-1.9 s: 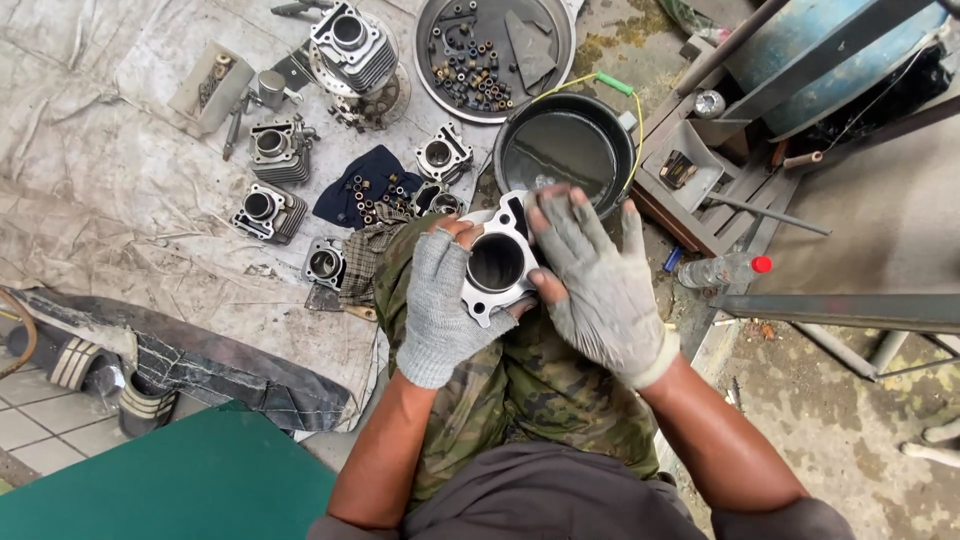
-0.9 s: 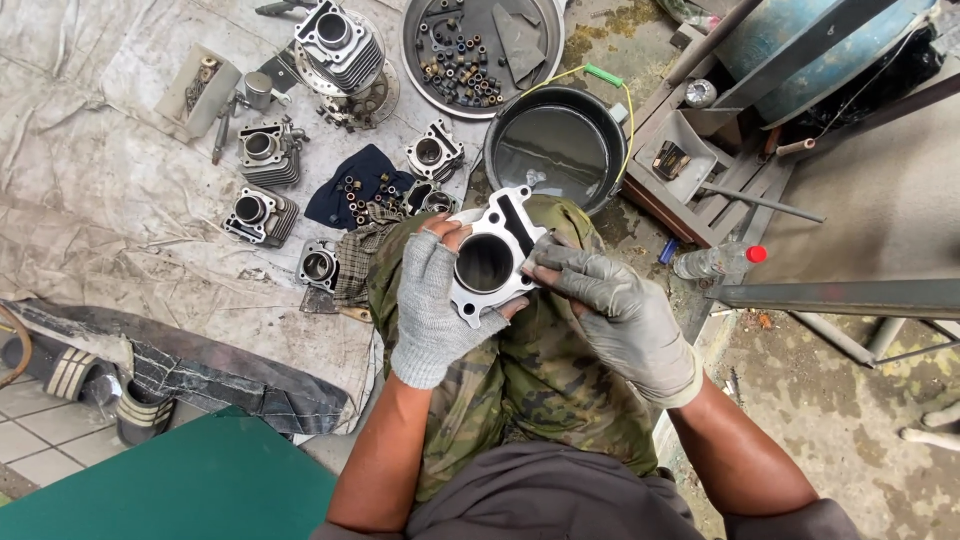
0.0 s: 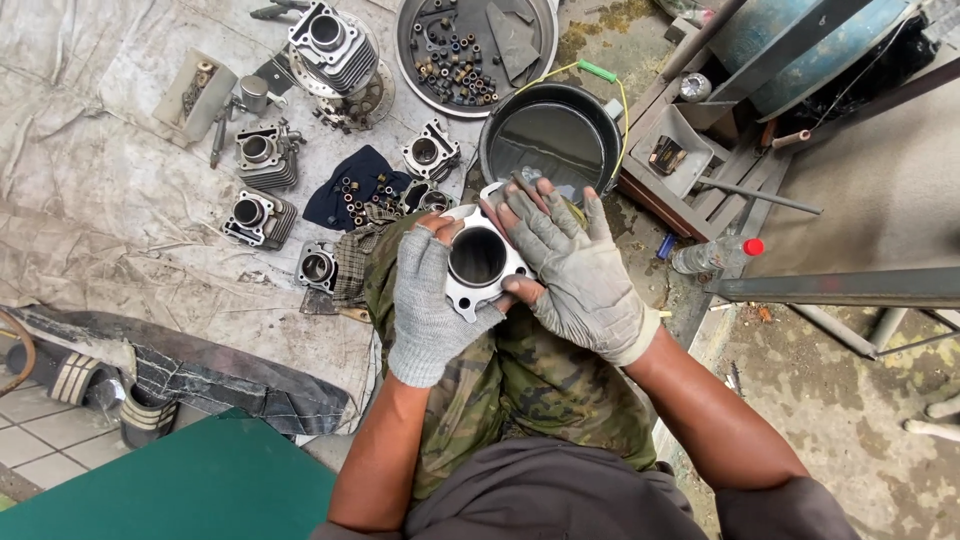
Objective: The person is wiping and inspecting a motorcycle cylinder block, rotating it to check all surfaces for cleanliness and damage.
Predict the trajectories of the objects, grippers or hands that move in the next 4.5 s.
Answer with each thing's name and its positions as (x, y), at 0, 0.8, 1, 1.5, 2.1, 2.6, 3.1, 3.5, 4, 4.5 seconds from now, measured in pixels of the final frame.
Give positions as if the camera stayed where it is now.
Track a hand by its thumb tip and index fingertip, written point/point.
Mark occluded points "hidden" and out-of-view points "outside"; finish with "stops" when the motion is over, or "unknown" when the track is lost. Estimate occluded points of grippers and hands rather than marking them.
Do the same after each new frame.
folded piece of sandpaper: (513, 192) (498, 206) (515, 234) (509, 244) (521, 201) (507, 190) (500, 178) (496, 176) (507, 198) (499, 177)
right hand: (496, 295)/(499, 209) (501, 272)/(499, 208) (514, 301)/(511, 238) (516, 288)/(504, 242) (508, 268)/(512, 200) (501, 253)/(505, 182) (493, 234)/(499, 174) (488, 223)/(497, 169) (494, 246)/(502, 190) (490, 230)/(498, 174)

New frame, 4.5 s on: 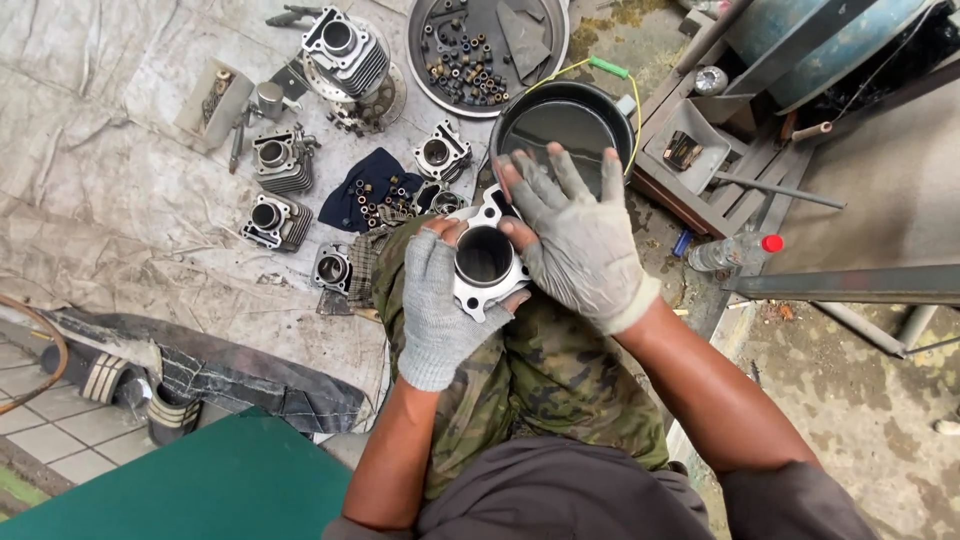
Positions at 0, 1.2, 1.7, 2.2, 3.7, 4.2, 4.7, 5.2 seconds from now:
folded piece of sandpaper: (506, 177) (527, 180) (514, 220) hidden hidden hidden hidden (501, 320)
left hand: (523, 292)/(469, 228) (527, 313)/(461, 231) (522, 355)/(452, 246) (480, 261)/(473, 255) (447, 214)/(447, 236) (466, 230)/(457, 222) (497, 246)/(484, 229) (489, 258)/(484, 255)
right hand: (497, 230)/(505, 174) (527, 210)/(518, 173) (540, 229)/(523, 196) (523, 233)/(455, 210) (524, 234)/(460, 206) (520, 254)/(482, 189) (521, 280)/(484, 199) (507, 335)/(466, 208)

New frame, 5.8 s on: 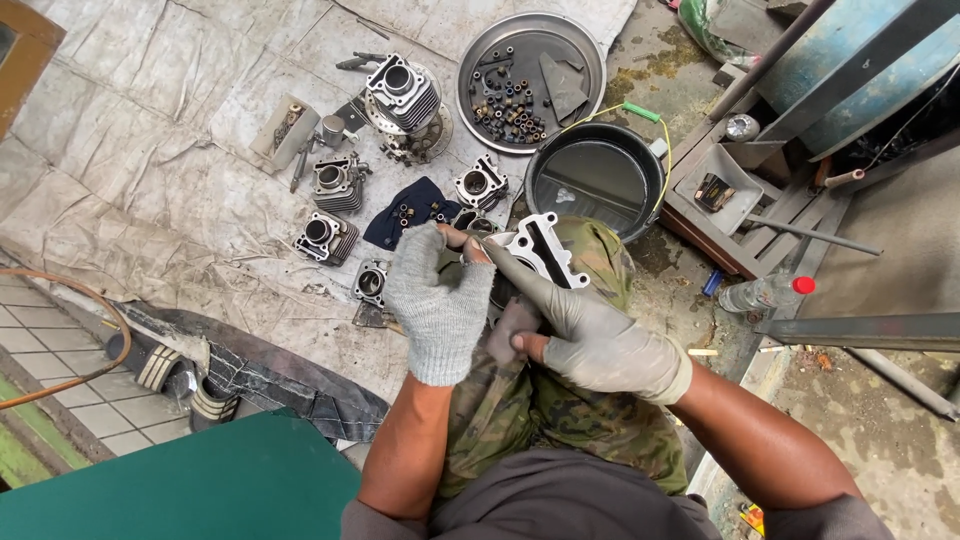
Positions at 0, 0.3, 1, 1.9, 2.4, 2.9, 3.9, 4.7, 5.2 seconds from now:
folded piece of sandpaper: (511, 330) (514, 310) hidden hidden hidden hidden hidden hidden hidden
left hand: (473, 243)/(469, 243) (500, 280)/(495, 264) (493, 283)/(480, 281) (506, 318)/(506, 278) (501, 326)/(507, 313) (431, 272)/(438, 277) (482, 302)/(470, 264) (450, 277)/(455, 278) (493, 286)/(493, 280)
right hand: (520, 344)/(489, 245) (543, 324)/(507, 266) (538, 304)/(486, 265) (538, 319)/(490, 282) (541, 306)/(493, 295) (547, 317)/(462, 279) (534, 336)/(464, 333) (514, 366)/(480, 365) (516, 351)/(488, 334)

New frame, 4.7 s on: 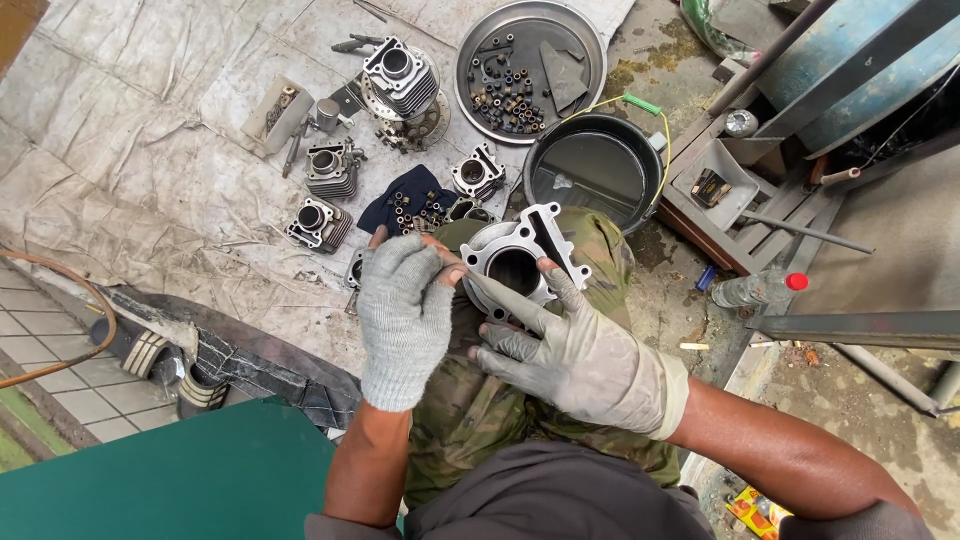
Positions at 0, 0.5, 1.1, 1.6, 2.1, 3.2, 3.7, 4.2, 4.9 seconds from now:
left hand: (454, 264)/(458, 265) (497, 274)/(497, 268) (540, 293)/(540, 295) (535, 293)/(528, 283) (519, 275)/(518, 266) (535, 304)/(537, 282) (533, 308)/(526, 305) (528, 309)/(522, 298) (521, 298)/(512, 303)
right hand: (515, 355)/(481, 354) (517, 341)/(489, 323) (504, 352)/(486, 344) (535, 310)/(499, 310) (508, 380)/(491, 379) (502, 384)/(472, 380) (506, 384)/(490, 378) (515, 386)/(497, 383) (508, 388)/(491, 387)

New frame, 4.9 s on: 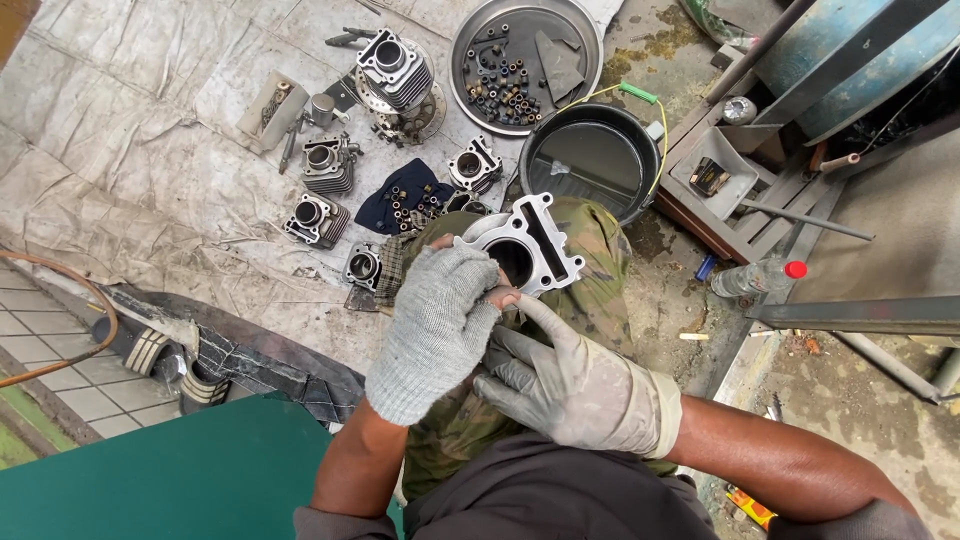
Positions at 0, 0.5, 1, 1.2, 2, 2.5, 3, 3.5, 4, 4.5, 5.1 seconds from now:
folded piece of sandpaper: hidden hidden hidden (572, 265) (541, 209) (544, 202) (530, 193) (523, 173) (536, 196) (525, 185) (542, 204)
left hand: (511, 287)/(503, 292) (488, 286)/(486, 271) (491, 346)/(472, 284) (514, 340)/(465, 249) (543, 300)/(508, 213) (539, 303)/(508, 215) (539, 300)/(503, 215) stops
right hand: (500, 378)/(484, 377) (516, 374)/(476, 367) (565, 326)/(520, 308) (582, 267)/(574, 255) (540, 276)/(551, 211) (542, 232)/(541, 205) (512, 182)/(522, 194) (499, 167)/(510, 190) (515, 181)/(521, 203) (498, 168)/(510, 186) (527, 199)/(539, 163)

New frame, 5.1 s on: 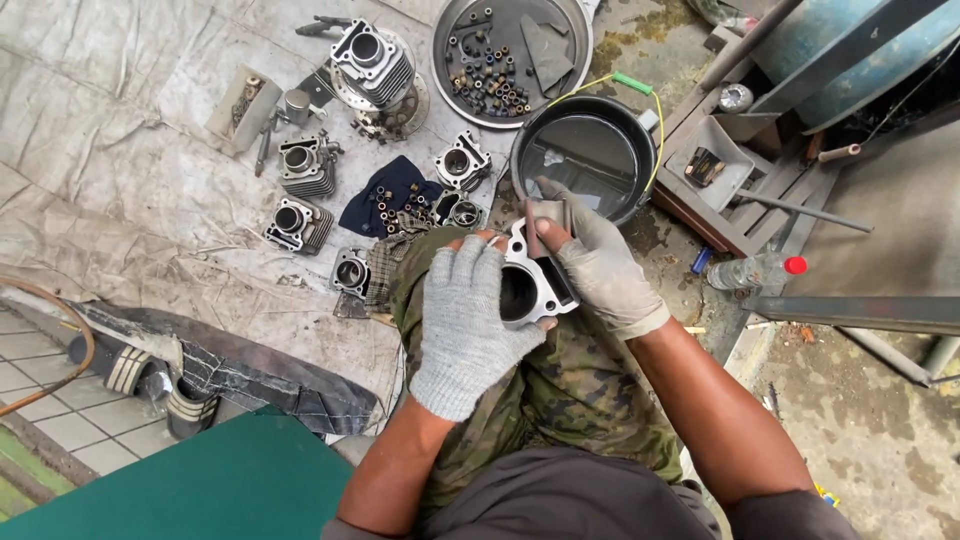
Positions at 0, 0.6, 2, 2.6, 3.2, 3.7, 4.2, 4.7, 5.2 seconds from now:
folded piece of sandpaper: (545, 224) (531, 205) (560, 228) (571, 233) (548, 223) (555, 206) (562, 223) (556, 209) (616, 145)
left hand: (545, 323)/(504, 245) (546, 318)/(503, 239) (551, 330)/(501, 242) (545, 334)/(475, 245) stops
right hand: (529, 221)/(539, 177) (520, 215)/(533, 171) (541, 232)/(549, 218) (551, 233)/(558, 212) (515, 226)/(512, 224) (522, 207)/(529, 225) (521, 216)/(534, 238) (518, 203)/(529, 229) (601, 135)/(587, 143)

